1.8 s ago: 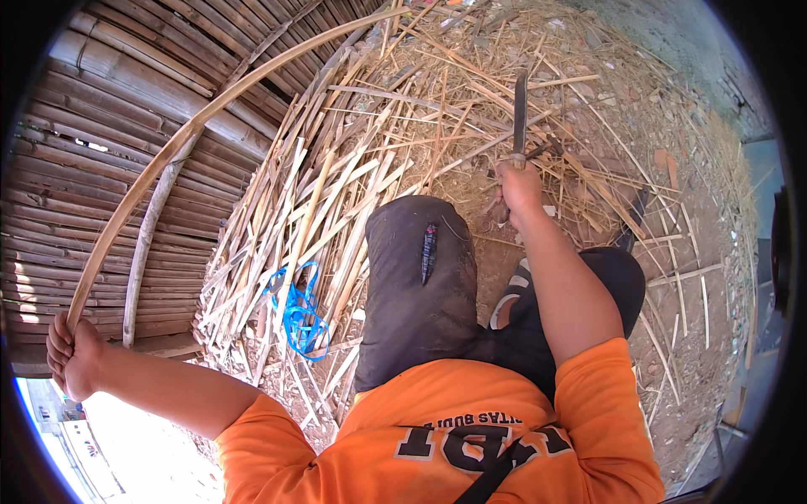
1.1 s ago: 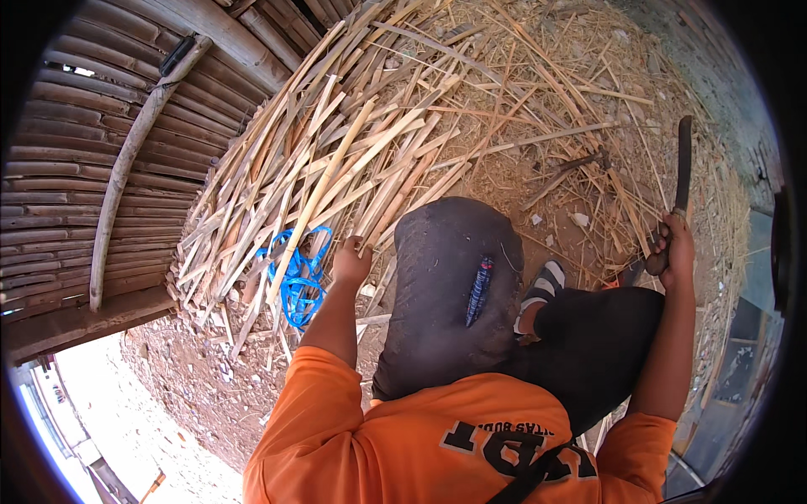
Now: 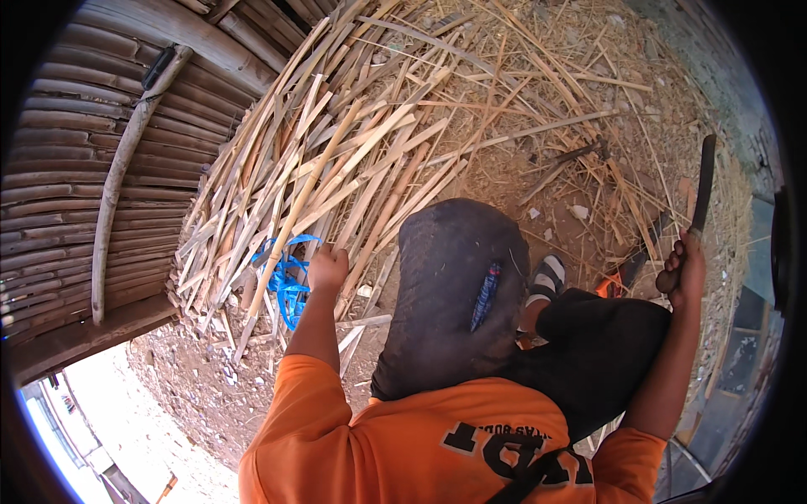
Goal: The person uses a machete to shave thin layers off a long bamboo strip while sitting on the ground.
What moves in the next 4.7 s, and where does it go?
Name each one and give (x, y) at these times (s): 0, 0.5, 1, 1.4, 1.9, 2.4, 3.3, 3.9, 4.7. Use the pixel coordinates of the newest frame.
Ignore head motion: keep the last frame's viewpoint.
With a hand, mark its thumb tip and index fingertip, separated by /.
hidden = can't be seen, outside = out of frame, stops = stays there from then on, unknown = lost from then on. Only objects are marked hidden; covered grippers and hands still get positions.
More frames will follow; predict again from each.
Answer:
machete: (702, 199) (699, 192) (580, 108) (585, 128) (607, 147) (667, 133) (607, 179) (658, 144) (630, 167)
long flat bamboo strip: (369, 184) (332, 173) (432, 118) (525, 177) (587, 188) (584, 162) (583, 119) (593, 166) (606, 172)
left hand: (339, 250)/(332, 249) (268, 259)/(252, 267) (315, 253)/(286, 265) (394, 308)/(354, 319) (466, 303)/(421, 309) (446, 308)/(398, 320) (426, 317)/(381, 340) (452, 324)/(409, 335) (482, 319)/(437, 326)
right hand: (683, 230)/(684, 239) (679, 221)/(679, 231) (619, 216)/(634, 195) (618, 223)/(635, 199) (628, 240)/(642, 224) (654, 228)/(668, 213) (635, 252)/(653, 234) (655, 235)/(667, 213) (636, 255)/(647, 235)

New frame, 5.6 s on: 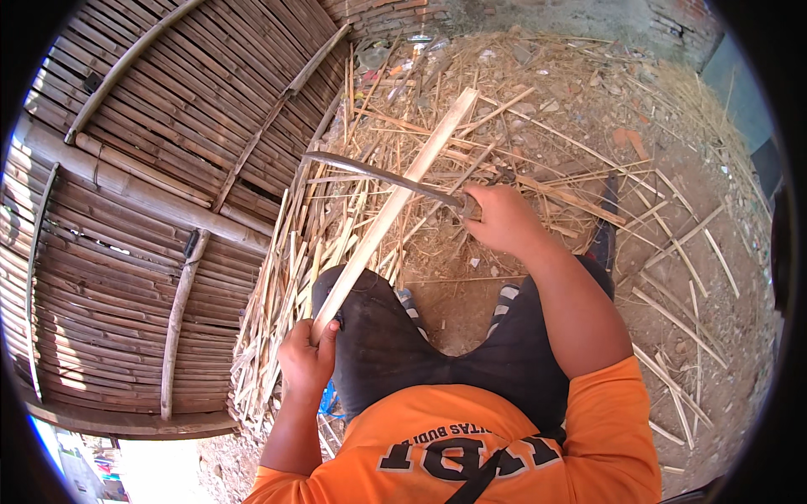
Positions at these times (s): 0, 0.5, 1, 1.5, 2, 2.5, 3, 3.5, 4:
machete: (395, 180) (361, 229) (377, 193) (350, 258) (371, 231) (379, 212) (410, 163) (423, 141) (443, 122)
long flat bamboo strip: (395, 204) (411, 191) (406, 196) (412, 185) (413, 200) (405, 203) (408, 221) (404, 219) (392, 222)
left hand: (335, 324)/(318, 333) (353, 303)/(338, 316) (354, 305)/(340, 317) (358, 299)/(343, 310) (359, 303)/(342, 312) (351, 299)/(335, 305) (346, 320)/(332, 329) (337, 327)/(325, 336) (321, 336)/(308, 337)
right hand: (464, 228)/(460, 201) (445, 246)/(443, 230) (450, 230)/(451, 214) (439, 249)/(437, 234) (452, 235)/(449, 218) (456, 225)/(454, 213) (472, 208)/(472, 191) (478, 194)/(482, 173) (494, 182)/(498, 160)

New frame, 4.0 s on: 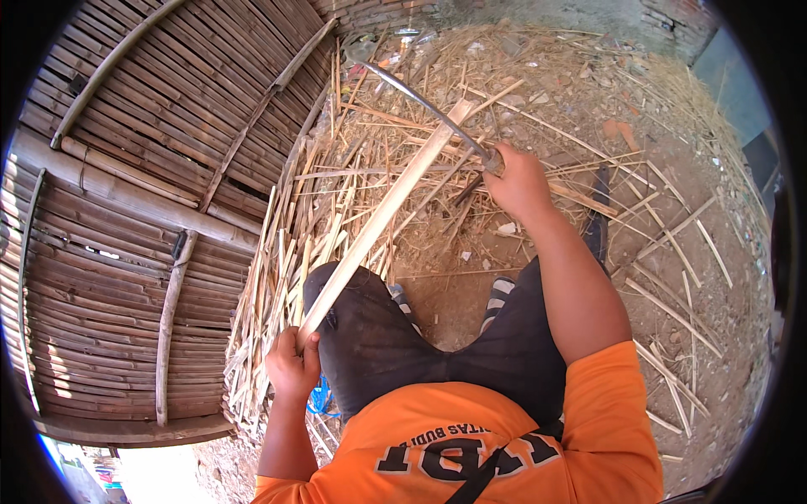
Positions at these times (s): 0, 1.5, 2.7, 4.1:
machete: (435, 113) (375, 196) (400, 159) (369, 253)
long flat bamboo strip: (383, 217) (377, 207) (376, 199) (387, 244)
left hand: (314, 335)/(301, 337) (306, 334)/(292, 333) (305, 333)/(290, 331) (335, 350)/(331, 367)
right hand: (488, 175)/(492, 152) (460, 210)/(463, 192) (475, 195)/(478, 179) (447, 251)/(436, 232)

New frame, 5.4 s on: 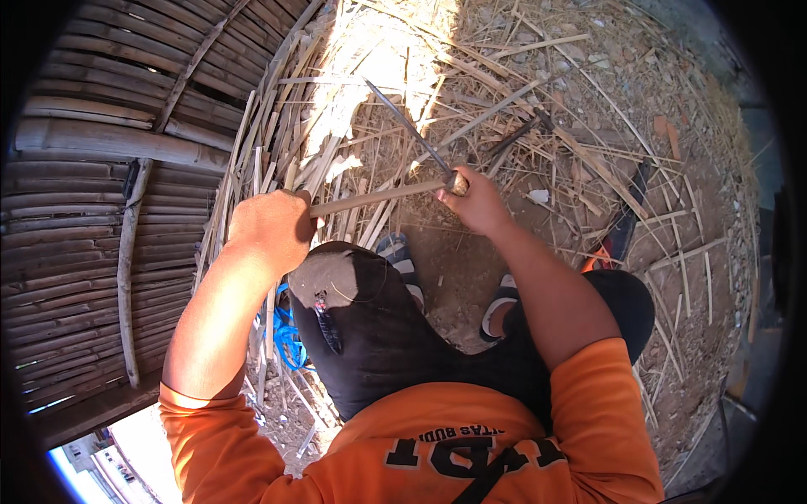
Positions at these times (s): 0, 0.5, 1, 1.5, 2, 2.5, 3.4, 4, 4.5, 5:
machete: (416, 136) (424, 137) (407, 139) (394, 142) (397, 117) (399, 167) (399, 162) (394, 147) (410, 167) (423, 183)
long flat bamboo strip: (372, 198) (338, 195) (357, 183) (369, 171) (373, 166) (369, 174) (385, 189) (385, 188) (401, 192) (394, 181)
left hand: (313, 222)/(294, 217) (260, 210)/(251, 205) (310, 137)/(306, 127) (269, 90)/(342, 94) (268, 92)/(323, 93) (277, 91)/(323, 97) (319, 114)/(353, 128) (321, 127)/(347, 135) (368, 147)/(384, 148) (325, 121)/(353, 124)
right hand: (437, 195)/(449, 174) (443, 197)/(458, 179) (425, 208)/(440, 195) (406, 218)/(423, 206) (419, 202)/(433, 188) (426, 234)/(436, 216) (435, 229)/(441, 210) (427, 223)/(432, 206) (432, 233)/(440, 219) (439, 236)/(445, 225)

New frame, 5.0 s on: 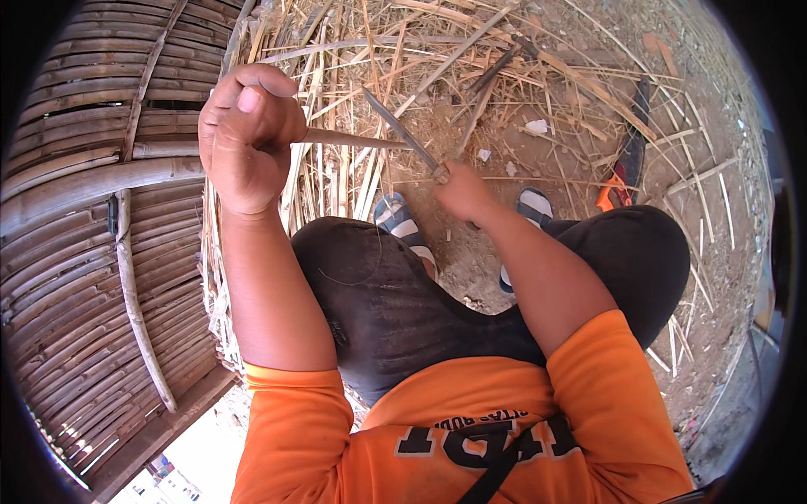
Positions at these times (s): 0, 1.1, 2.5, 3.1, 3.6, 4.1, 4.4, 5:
machete: (406, 135) (359, 126) (362, 140) (369, 135) (384, 140) (398, 147) (353, 132) (388, 150)
long flat bamboo strip: (347, 139) (310, 130) (307, 146) (310, 137) stops
left hand: (241, 94)/(282, 87) (189, 94)/(216, 90) (192, 110)/(222, 105) (180, 121)/(212, 105) (191, 118)/(223, 107) (187, 118)/(218, 105) stops
right hand: (435, 190)/(440, 176) (409, 175)/(413, 161) (411, 193)/(412, 179) (418, 185)/(421, 171) (419, 186)/(433, 172) (431, 191)/(439, 179) (410, 193)/(416, 178) (423, 199)/(429, 183)

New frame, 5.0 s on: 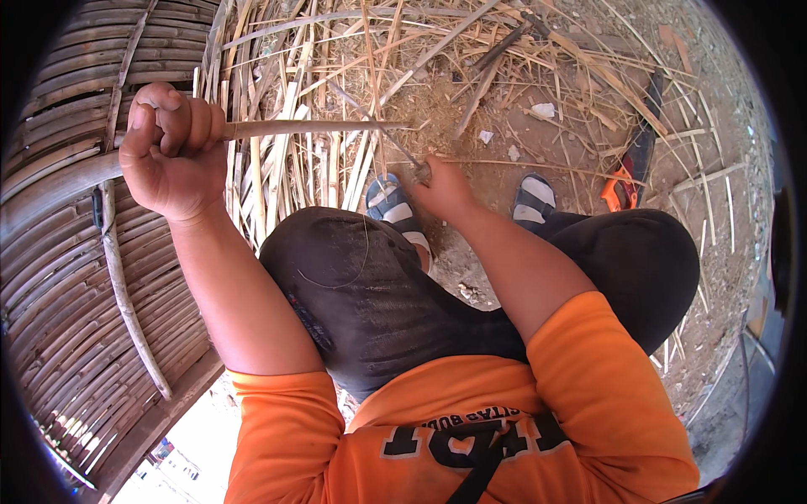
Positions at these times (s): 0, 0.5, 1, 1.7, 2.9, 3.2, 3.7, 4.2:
machete: (381, 130) (376, 128) (350, 132) (392, 147) (321, 114) (369, 116) (418, 134) (440, 37)
long flat bamboo strip: (293, 127) (290, 127) (290, 125) (289, 123) (283, 127) (286, 122) (281, 127) (83, 234)
left hand: (136, 122)/(171, 103) (131, 125)/(166, 106) (131, 126)/(163, 106) (128, 126)/(158, 104) (130, 120)/(160, 107) (136, 110)/(171, 95) (143, 113)/(171, 104) (60, 377)/(49, 358)
right hand: (418, 183)/(425, 166) (419, 185)/(426, 169) (412, 186)/(418, 167) (428, 196)/(438, 181) (378, 181)/(382, 162) (399, 177)/(407, 161) (440, 183)/(445, 173) (465, 113)/(468, 103)

